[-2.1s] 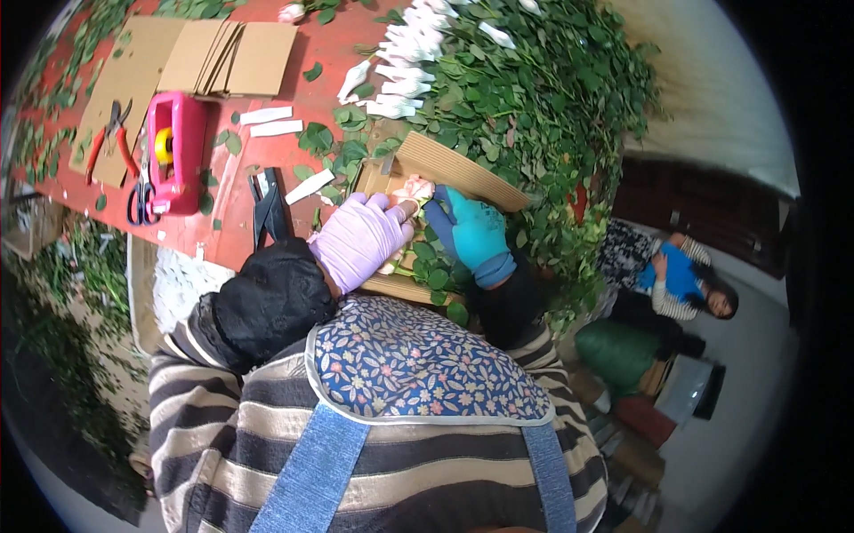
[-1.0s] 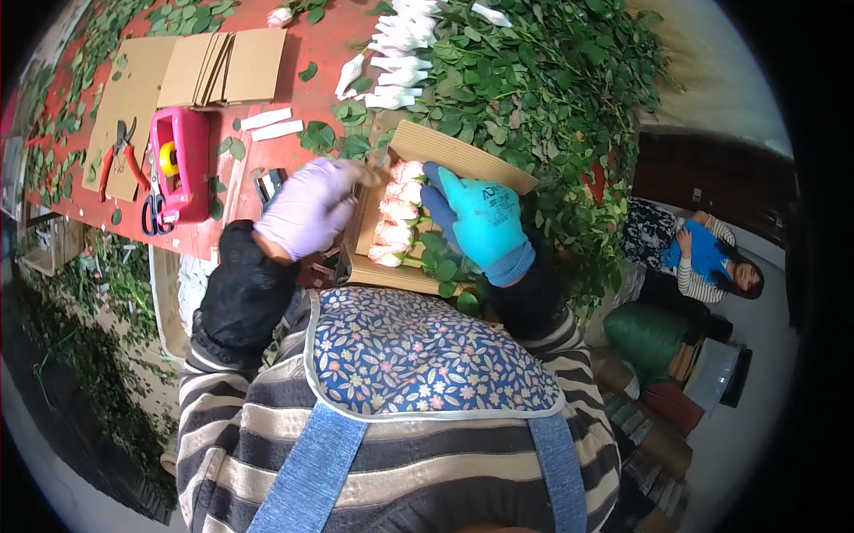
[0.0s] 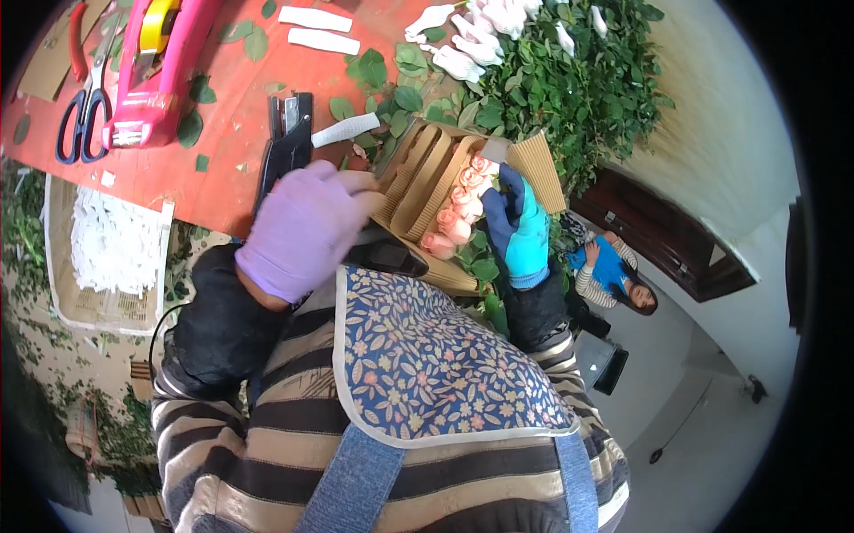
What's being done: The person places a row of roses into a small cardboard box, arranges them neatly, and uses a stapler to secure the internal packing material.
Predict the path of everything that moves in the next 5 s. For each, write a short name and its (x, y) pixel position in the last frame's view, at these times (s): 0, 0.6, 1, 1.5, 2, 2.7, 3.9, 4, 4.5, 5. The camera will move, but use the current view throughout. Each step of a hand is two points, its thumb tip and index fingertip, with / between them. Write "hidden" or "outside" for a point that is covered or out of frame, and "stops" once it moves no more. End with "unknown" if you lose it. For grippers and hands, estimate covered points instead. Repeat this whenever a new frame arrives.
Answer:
pale pink rose: (483, 165) (459, 151) (463, 148) (456, 198) (459, 201) (586, 206) (468, 152) stops
left hand: (360, 217)/(384, 198) (424, 208)/(453, 178) (415, 200)/(440, 171) (419, 198)/(449, 162) (417, 193)/(440, 165) (399, 182)/(431, 163) (353, 131)/(387, 123) (353, 128)/(386, 122) (323, 70)/(357, 59) outside
right hand: (488, 194)/(499, 169) (479, 181)/(481, 163) (467, 167)/(473, 163) (461, 199)/(465, 178) (462, 207)/(467, 194) (558, 188)/(570, 191) (453, 180)/(460, 161) (454, 180)/(461, 160) (464, 183)/(470, 160) (462, 193)/(467, 166)

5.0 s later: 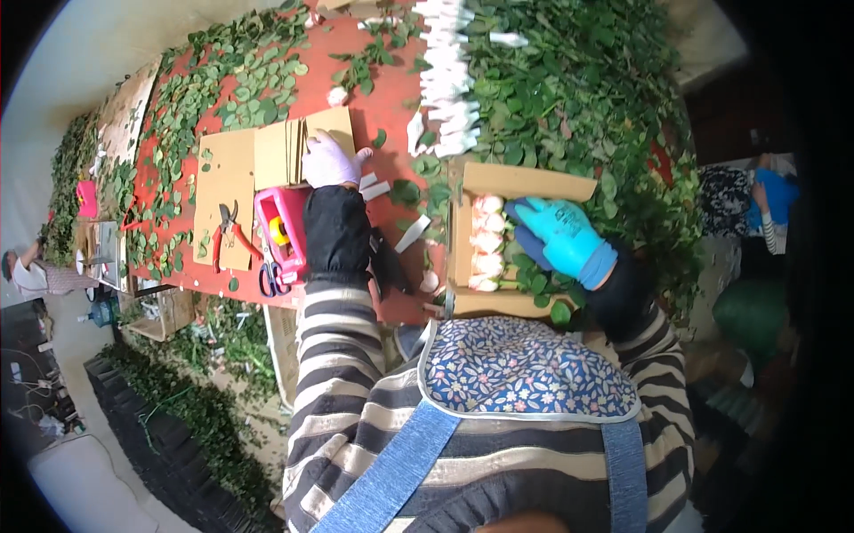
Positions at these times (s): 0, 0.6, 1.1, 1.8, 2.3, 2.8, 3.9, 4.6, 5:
corrugated cardboard box wrap: (514, 240) (514, 240) (514, 240) (514, 240) (504, 210) hidden (555, 218) (552, 193) (546, 181)
small cardboard divider sheet: (330, 131) (311, 131) (517, 237) (513, 236) (492, 201) hidden (575, 178) (575, 178) hidden
left hand: (367, 154)/(319, 133) (330, 153)/(296, 136) (489, 260)/(468, 202) (488, 240)/(485, 208) (472, 208)/(468, 184) (565, 226)/(569, 215) (515, 203)/(516, 192) (526, 195)/(534, 171) (521, 209)/(526, 153)
right hand: (525, 235)/(517, 211) (534, 231)/(523, 206) (520, 232)/(509, 227) (519, 222)/(536, 222) (513, 257)/(500, 233) (527, 210)/(528, 203) (556, 214)/(561, 206) (545, 150)/(540, 120) (532, 149)/(534, 121)

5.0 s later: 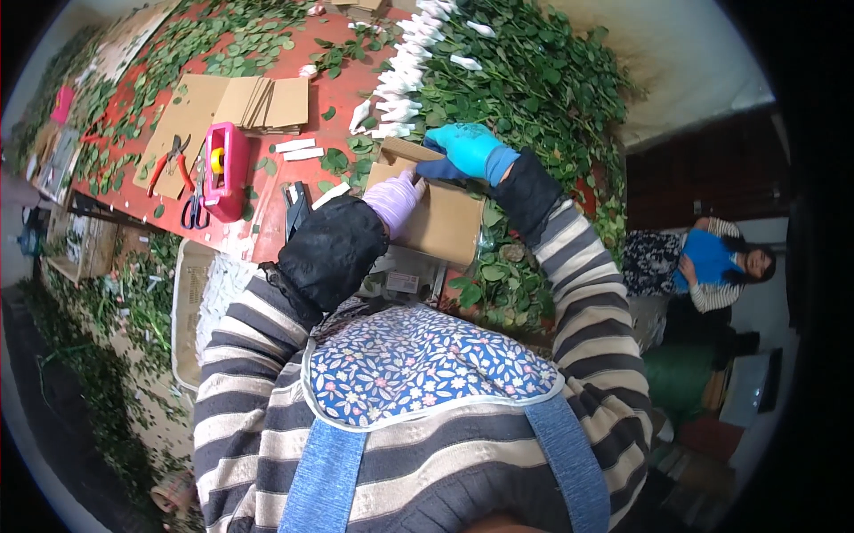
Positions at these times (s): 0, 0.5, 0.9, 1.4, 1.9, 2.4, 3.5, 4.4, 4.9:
black plier stapler: (296, 208) (296, 208) (296, 208) (296, 208) (296, 208) (296, 208) (353, 184) (372, 195) (372, 189)
corrugated cardboard box wrap: (430, 204) (426, 206) (417, 194) (424, 200) (423, 195) (404, 191) (433, 207) (442, 219) (432, 204)
left hand: (401, 231)/(420, 177) (408, 223)/(408, 175) (378, 183)/(363, 162) (386, 172)/(384, 177) (392, 173)/(388, 179) (340, 171)/(328, 178) (309, 210)/(333, 199) (335, 205)/(355, 201) (336, 198)/(338, 185)
right hand: (422, 170)/(434, 145) (425, 166)/(437, 163) (434, 182)/(439, 182) (446, 187)/(451, 187) (418, 204)/(444, 181) (371, 221)/(380, 177) (413, 243)/(421, 194) (429, 238)/(422, 209) (453, 233)/(481, 206)

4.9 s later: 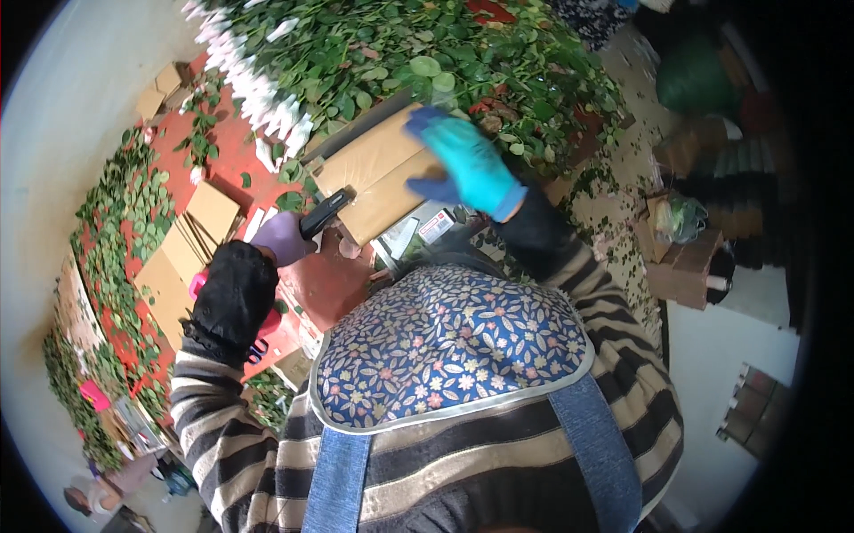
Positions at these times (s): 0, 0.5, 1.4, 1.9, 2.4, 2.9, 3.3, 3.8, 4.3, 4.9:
black plier stapler: (327, 212) (313, 224) (374, 240) (366, 236) (356, 226) (313, 206) (316, 231) (319, 250) (348, 247) (393, 191)
corrugated cardboard box wrap: (378, 173) (390, 160) (398, 155) (389, 150) (379, 150) (389, 160) (424, 207) (447, 230) (435, 228) (423, 191)
left hand: (315, 243)/(309, 230) (308, 259)/(313, 235) (360, 243)/(350, 215) (347, 238)/(341, 210) (349, 225)/(334, 219) (333, 212)/(338, 209) (336, 243)/(350, 245) (338, 260)/(355, 267) (358, 276)/(362, 279) (399, 218)/(403, 202)
right hand: (418, 178)/(415, 131) (446, 127)/(433, 110) (451, 111)/(443, 100) (444, 114)/(435, 99) (428, 108)/(424, 93) (450, 120)/(442, 101) (493, 169)/(481, 144) (522, 194)/(507, 172) (505, 203)/(491, 181) (467, 185)/(471, 147)

